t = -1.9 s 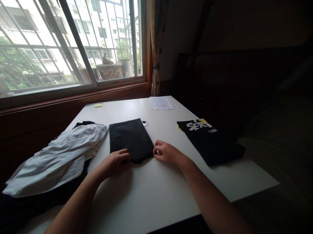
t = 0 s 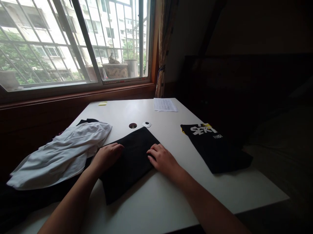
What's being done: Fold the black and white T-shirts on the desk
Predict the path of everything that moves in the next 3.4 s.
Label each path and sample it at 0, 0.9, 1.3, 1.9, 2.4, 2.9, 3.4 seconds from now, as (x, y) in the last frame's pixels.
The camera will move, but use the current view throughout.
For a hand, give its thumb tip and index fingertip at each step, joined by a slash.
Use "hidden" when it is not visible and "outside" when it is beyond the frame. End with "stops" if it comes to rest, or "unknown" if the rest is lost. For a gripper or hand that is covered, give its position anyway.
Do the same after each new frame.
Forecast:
plain black folded T-shirt: (131, 159) (136, 162) (134, 163) (135, 177) (137, 177) (154, 164) (155, 166)
left hand: (121, 149)/(124, 149) (129, 156)/(132, 147) (131, 154)/(132, 143) (130, 157)/(133, 145) (130, 157)/(135, 146) (117, 143)/(118, 138) (124, 148)/(123, 142)
right hand: (150, 156)/(147, 154) (145, 162)/(140, 152) (142, 166)/(137, 158) (144, 168)/(142, 171) (150, 156)/(149, 149) (168, 149)/(169, 146) (164, 152)/(166, 151)

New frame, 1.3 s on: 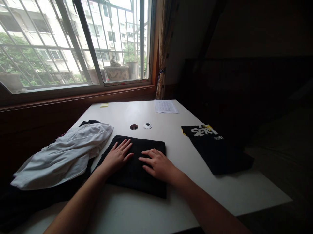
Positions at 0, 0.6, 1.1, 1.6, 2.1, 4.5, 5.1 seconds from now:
plain black folded T-shirt: (135, 164) (137, 178) (139, 178) (155, 165) (156, 167) hidden (231, 148)
left hand: (132, 155)/(133, 144) (132, 158)/(135, 146) (132, 158)/(136, 148) (118, 144)/(120, 139) (125, 149)/(125, 143) (124, 149)/(126, 147) (124, 150)/(126, 149)
right hand: (144, 167)/(138, 159) (145, 169)/(143, 172) (151, 157)/(150, 150) (169, 151)/(170, 148) (165, 153)/(167, 152) unknown

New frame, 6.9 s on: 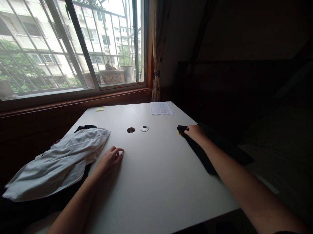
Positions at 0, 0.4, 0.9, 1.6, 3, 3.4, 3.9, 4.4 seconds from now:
plain black folded T-shirt: (217, 143) (216, 143) (216, 145) (210, 148) (217, 140) (218, 140) (213, 147) (215, 146)
right hand: (186, 130)/(187, 130) (184, 130)/(183, 128) (178, 133)/(178, 128) (198, 128)/(200, 127) (179, 130)/(182, 126) (182, 128)/(184, 126) (218, 135)/(221, 134) (219, 146)/(218, 140)

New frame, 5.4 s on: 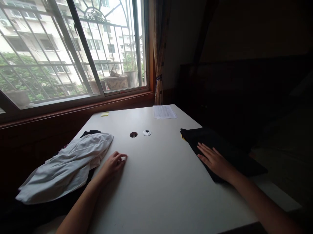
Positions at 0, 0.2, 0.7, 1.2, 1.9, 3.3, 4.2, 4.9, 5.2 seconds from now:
white T-shirt: (67, 164) (67, 164) (67, 164) (67, 166) (85, 160) (142, 152) stops
left hand: (125, 160)/(128, 157) (124, 161)/(128, 157) (123, 161)/(127, 157) (93, 152)/(92, 145) (119, 156)/(122, 157) (118, 152)/(119, 145) (119, 157)/(119, 145) (119, 157)/(120, 151) (119, 157)/(120, 153)
right hand: (198, 157)/(195, 146) (187, 155)/(182, 147) (149, 166)/(145, 155) (151, 166)/(146, 156) (152, 164)/(148, 152) (171, 146)/(171, 148) (169, 149)/(165, 149) stops

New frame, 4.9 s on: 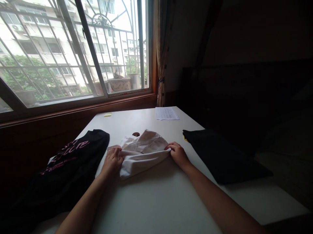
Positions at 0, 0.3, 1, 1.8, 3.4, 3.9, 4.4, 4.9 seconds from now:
white T-shirt: (144, 153) (145, 152) (145, 152) (145, 153) (171, 163) (163, 165) (164, 165) (155, 166)
left hand: (121, 156)/(122, 151) (122, 156)/(123, 152) (122, 156)/(124, 153) (121, 155)/(122, 153) (128, 158)/(127, 150) (84, 143)/(79, 142) (77, 150)/(78, 148) (117, 156)/(118, 152)

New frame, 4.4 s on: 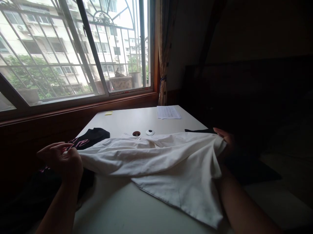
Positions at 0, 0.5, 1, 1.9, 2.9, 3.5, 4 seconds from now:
white T-shirt: (164, 166) (155, 166) (154, 169) (151, 177) (154, 168) stops
left hand: (75, 148)/(76, 147) (116, 155)/(117, 151) (124, 159)/(122, 164) (119, 158)/(121, 150) (108, 148)/(104, 139) (113, 162)/(116, 154) (115, 156)/(125, 154)
right hand: (224, 136)/(216, 132) (173, 156)/(164, 156) (164, 155)/(160, 148) (162, 149)/(162, 149) (174, 120)/(174, 119) (176, 145)/(181, 145) (136, 150)/(131, 138)

